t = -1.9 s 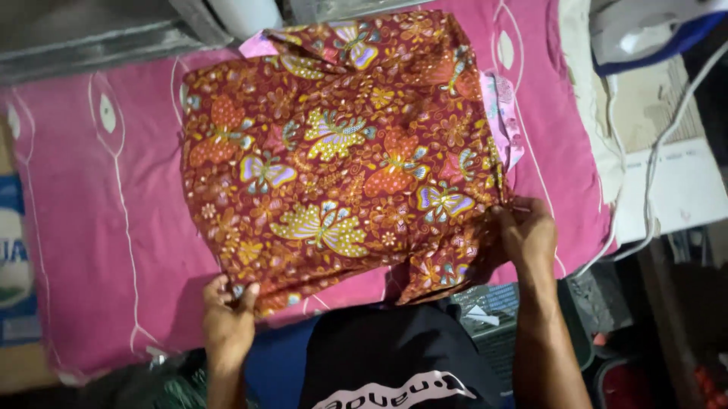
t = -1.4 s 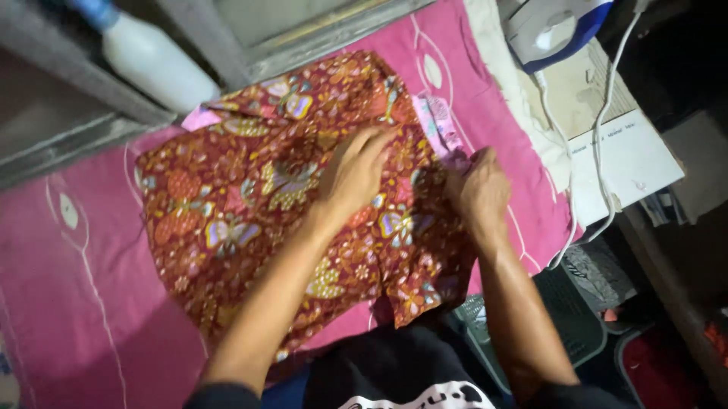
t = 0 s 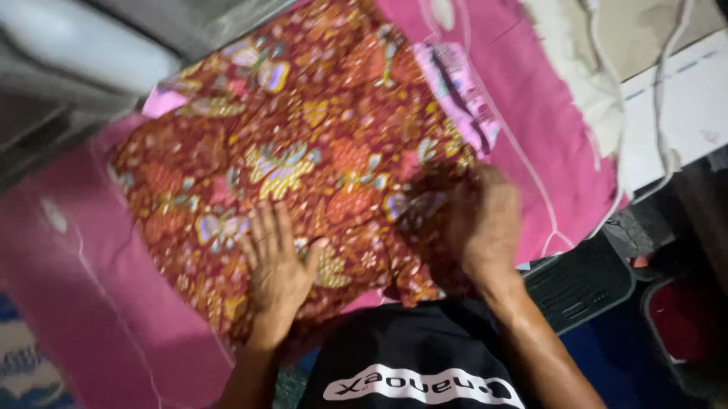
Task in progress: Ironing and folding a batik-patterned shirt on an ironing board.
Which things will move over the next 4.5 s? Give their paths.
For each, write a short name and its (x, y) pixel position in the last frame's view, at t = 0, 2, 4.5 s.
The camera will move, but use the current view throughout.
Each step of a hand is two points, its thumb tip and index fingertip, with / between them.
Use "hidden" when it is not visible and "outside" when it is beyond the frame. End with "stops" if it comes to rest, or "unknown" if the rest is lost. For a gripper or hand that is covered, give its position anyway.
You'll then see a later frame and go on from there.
red batik butterfly shirt: (301, 168) (315, 180) (315, 180)
left hand: (323, 243)/(278, 207) (193, 125)/(140, 96) (317, 275)/(259, 220)
right hand: (460, 193)/(476, 166) (331, 39)/outside unknown

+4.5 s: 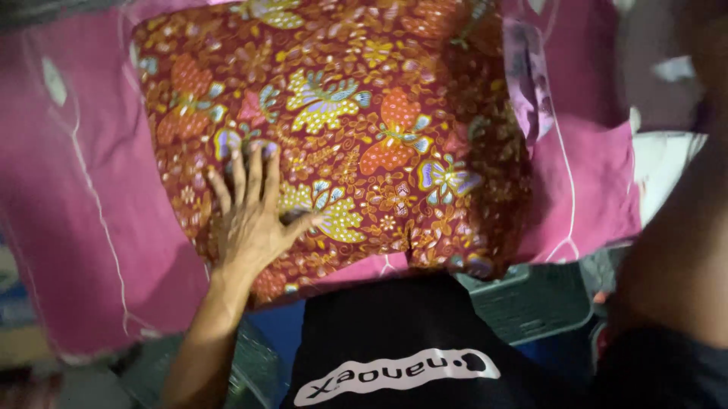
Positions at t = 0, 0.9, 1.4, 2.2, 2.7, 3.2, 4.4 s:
red batik butterfly shirt: (336, 131) (336, 131) (336, 131) (325, 136) (347, 117) (354, 103) (354, 103)
white and blue electric iron: hidden (452, 172) (327, 199) (378, 120) (315, 227) (259, 272) (385, 2)
left hand: (324, 221)/(273, 153) (302, 248)/(264, 180) (194, 212)/(158, 186) (209, 298)/(196, 304) (203, 275)/(203, 280) (109, 266)/(121, 263) (237, 99)/(178, 55)

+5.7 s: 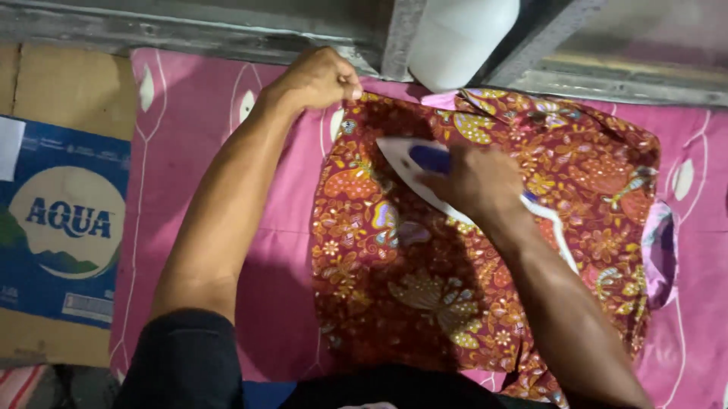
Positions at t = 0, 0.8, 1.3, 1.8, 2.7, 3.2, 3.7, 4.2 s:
red batik butterfly shirt: (478, 244) (468, 241) (485, 241) (442, 244) stops
white and blue electric iron: (444, 176) (619, 202) (362, 218) (415, 264) (597, 357) (602, 225) outside outside
left hand: (350, 94)/(357, 93) (348, 97)/(351, 101) (342, 97)/(348, 108) (328, 185)/(346, 154) (380, 242)/(387, 191) (417, 234)/(420, 181) (451, 274)/(443, 214) (419, 372)/(430, 296)
right hand: (424, 179)/(462, 168) (596, 190)/(661, 198) (339, 219)/(373, 204) (388, 257)/(437, 256) (586, 323)/(617, 367) (583, 202)/(628, 212) outside (628, 389)/outside

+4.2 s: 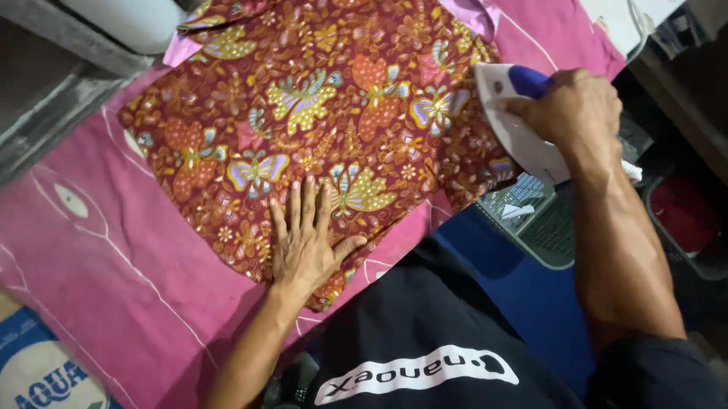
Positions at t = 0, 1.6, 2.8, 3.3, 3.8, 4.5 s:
red batik butterfly shirt: (313, 131) (346, 99) (341, 122) (360, 131) (367, 124) (365, 118)
white and blue electric iron: (529, 119) outside outside stops
left hand: (364, 240)/(323, 185) (179, 89)/(121, 86) (207, 201)/(183, 176) (184, 161)/(185, 182) (176, 129)/(177, 152) (179, 135)/(154, 158)
right hand: (501, 108)/(551, 104) outside outside outside outside outside

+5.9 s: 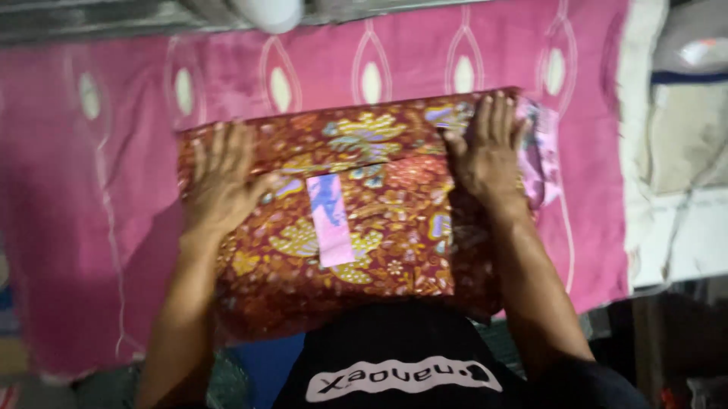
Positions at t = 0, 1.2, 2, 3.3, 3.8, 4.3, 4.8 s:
left hand: (279, 180)/(252, 133) (347, 233)/(336, 178) (358, 250)/(348, 235) (252, 184)/(277, 144) (279, 143)/(252, 107) (268, 136)/(245, 103) (235, 134)/(233, 132)
right hand: (441, 135)/(483, 103) (461, 144)/(489, 112) (460, 144)/(477, 115) (510, 86)/(520, 89) (436, 121)/(475, 83) (605, 99)/(638, 80) outside/(721, 86)

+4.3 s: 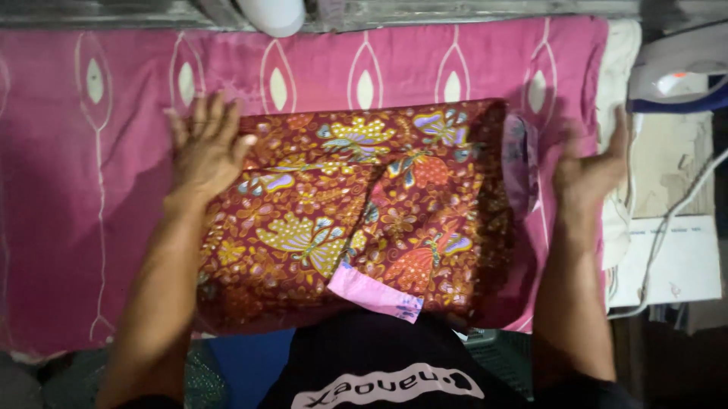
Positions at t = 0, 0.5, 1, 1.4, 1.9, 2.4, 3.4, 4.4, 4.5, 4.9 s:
white and blue electric iron: (680, 77) (680, 77) (406, 120) (315, 141) (36, 178) (100, 163) (280, 131) outside outside (709, 116)
left hand: (253, 137)/(233, 102) (220, 133)/(218, 131) (243, 162)/(236, 120) (199, 150)/(193, 112) (76, 137)/(107, 103) (147, 146)/(127, 110) (230, 141)/(230, 107) (407, 311)/(411, 262) (399, 304)/(418, 265) (400, 300)/(417, 271)
right hand: (580, 123)/(611, 106) (704, 127)/(689, 118) (469, 95)/(473, 80) (385, 140)/(407, 101) (237, 147)/(270, 122) (260, 157)/(296, 131) (327, 154)/(368, 136) outside outside (659, 102)/(701, 115)

